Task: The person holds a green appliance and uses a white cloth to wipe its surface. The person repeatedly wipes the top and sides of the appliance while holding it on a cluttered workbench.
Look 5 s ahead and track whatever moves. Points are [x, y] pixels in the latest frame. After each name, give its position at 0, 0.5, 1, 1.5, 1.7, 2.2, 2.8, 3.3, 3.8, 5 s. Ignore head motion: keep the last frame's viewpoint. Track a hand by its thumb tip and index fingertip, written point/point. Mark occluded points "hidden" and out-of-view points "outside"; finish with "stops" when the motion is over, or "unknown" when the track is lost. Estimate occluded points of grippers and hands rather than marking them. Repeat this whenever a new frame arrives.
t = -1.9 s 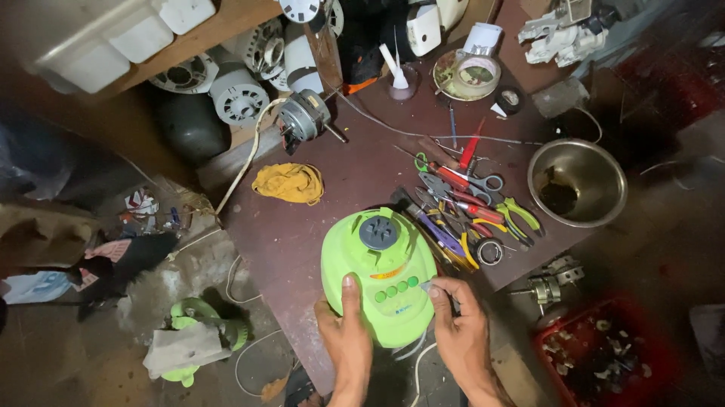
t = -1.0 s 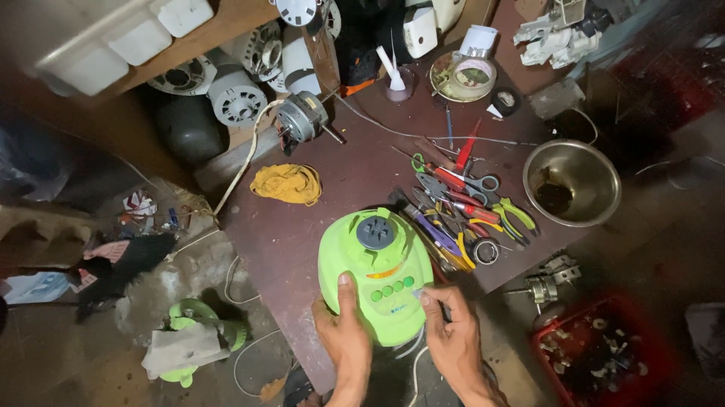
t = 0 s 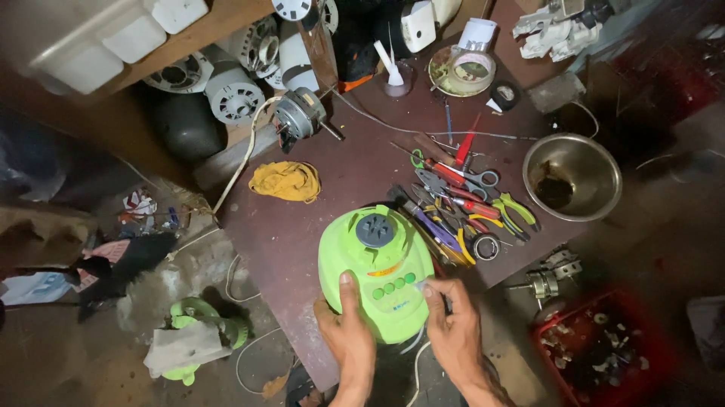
small white cloth: [423, 286] [413, 301] [422, 291] [411, 306] [428, 285] [429, 286] [425, 292] [430, 279] [416, 271] [408, 287]
left hand: [342, 278]/[340, 288] [343, 279]/[322, 295] [345, 282]/[334, 287] [346, 284]/[330, 291] [350, 285]/[327, 299] [351, 289]/[330, 301] [352, 290]/[335, 297] [350, 289]/[329, 306] [339, 273]/[325, 270] [334, 271]/[312, 272]
right hand: [428, 294]/[425, 285] [419, 307]/[416, 302] [429, 299]/[427, 294] [420, 314]/[418, 306] [435, 292]/[433, 287] [434, 292]/[434, 290] [431, 300]/[428, 296] [437, 283]/[432, 279] [421, 272]/[419, 273] [416, 285]/[411, 288]

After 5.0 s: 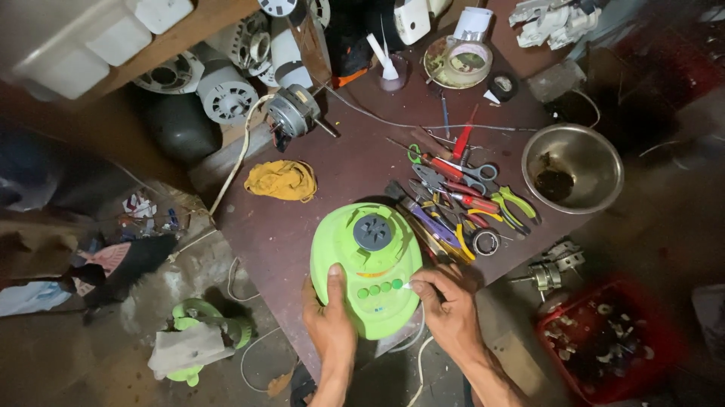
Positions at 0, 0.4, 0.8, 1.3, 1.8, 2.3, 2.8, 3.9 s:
small white cloth: [408, 285] [408, 271] [407, 281] [413, 281] [413, 285] [417, 286] [415, 289] [428, 288]
left hand: [332, 270]/[311, 271] [334, 270]/[321, 266] [332, 270]/[310, 274] [334, 271]/[305, 282] [337, 276]/[328, 273] [341, 280]/[325, 282] [341, 284]/[319, 287] [348, 290]/[325, 299]
right hand: [416, 283]/[411, 285] [416, 272]/[412, 271] [414, 282]/[410, 282] [423, 285]/[418, 281] [419, 288]/[415, 285] [423, 290]/[422, 287] [421, 295]/[419, 294] [435, 292]/[431, 288]

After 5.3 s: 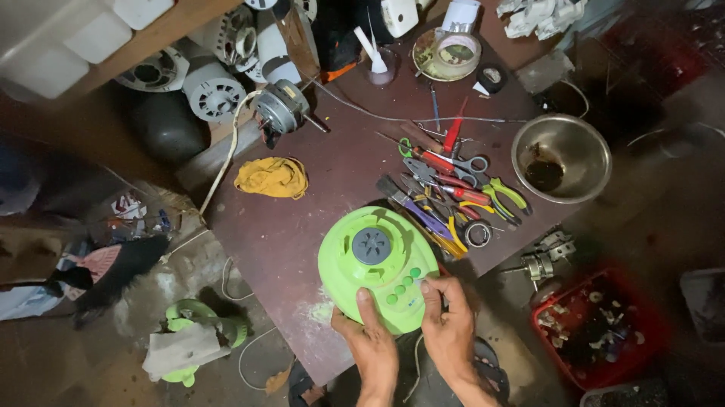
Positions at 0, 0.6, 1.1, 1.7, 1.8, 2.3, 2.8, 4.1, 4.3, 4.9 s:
small white cloth: [421, 283] [421, 286] [420, 286] [413, 300] [419, 295] [417, 293] [427, 281] [415, 287] [418, 282] [419, 265]
right hand: [428, 287]/[426, 286] [427, 290]/[428, 291] [427, 292]/[426, 292] [419, 304]/[419, 301] [426, 297]/[426, 295] [425, 299]/[421, 299] [430, 287]/[428, 289] [423, 291]/[422, 290] [423, 293]/[422, 290] [428, 268]/[425, 265]

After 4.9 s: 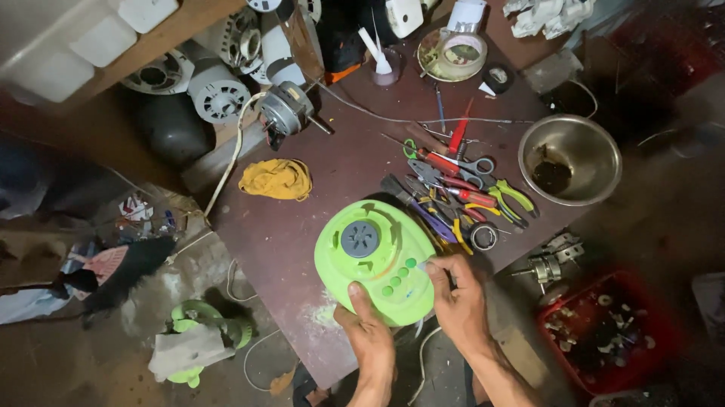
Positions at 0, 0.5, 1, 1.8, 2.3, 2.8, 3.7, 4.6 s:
small white cloth: [424, 266] [422, 269] [425, 280] [421, 260] [420, 263] [421, 271] [421, 282] [442, 310]
left hand: [351, 289]/[334, 308] [349, 289]/[335, 302] [350, 288]/[333, 306] [349, 285]/[338, 285] [350, 286]/[340, 283] [349, 285]/[335, 285] [349, 288]/[331, 292] [332, 298]/[307, 283]
right hand: [433, 269]/[430, 266] [431, 276]/[430, 276] [429, 289]/[429, 284] [428, 262]/[425, 262] [432, 265]/[427, 263] [429, 276]/[426, 274] [427, 285]/[426, 285] [447, 306]/[445, 294]

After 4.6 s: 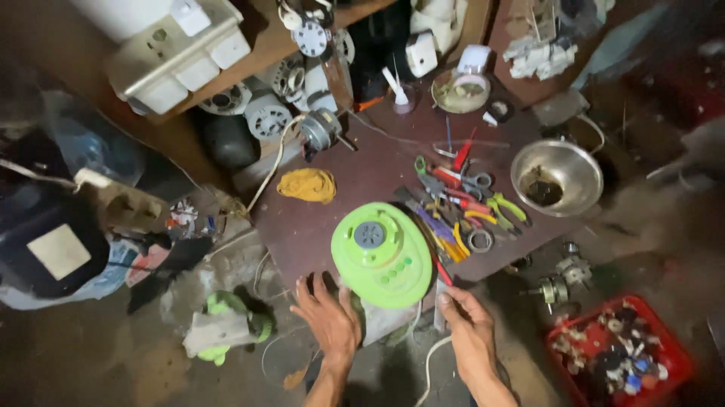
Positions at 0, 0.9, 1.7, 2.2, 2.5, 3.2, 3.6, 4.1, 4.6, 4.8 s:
small white cloth: [439, 303] [426, 271] [434, 271] [433, 273] [430, 273] [433, 267] [435, 266] [433, 267] [433, 256] [432, 263]
left hand: [342, 289]/[320, 275] [335, 294]/[320, 284] [363, 263]/[322, 255] [374, 268]/[364, 271] [380, 264]/[383, 274] [386, 270]/[400, 273] [384, 271]/[394, 274] stops
right hand: [444, 298]/[442, 290] [428, 275]/[424, 269] [438, 279]/[438, 266] [435, 281]/[432, 273] [435, 279]/[435, 271] [439, 274]/[435, 269] [441, 272]/[435, 267] [440, 276]/[434, 267] [439, 260]/[434, 254] [442, 265]/[433, 260]

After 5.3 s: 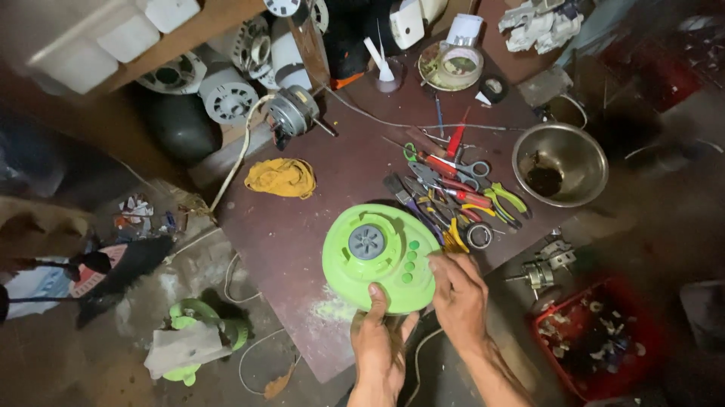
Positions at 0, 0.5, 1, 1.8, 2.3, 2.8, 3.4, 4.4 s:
small white cloth: [429, 260] [428, 259] [430, 259] [420, 280] [421, 282] [426, 272] [418, 286] [419, 286]
right hand: [439, 265]/[431, 254] [436, 265]/[428, 254] [438, 265]/[429, 255] [428, 287]/[422, 279] [427, 291]/[420, 281] [430, 282]/[424, 270] [426, 292]/[418, 284] [424, 296]/[419, 286]

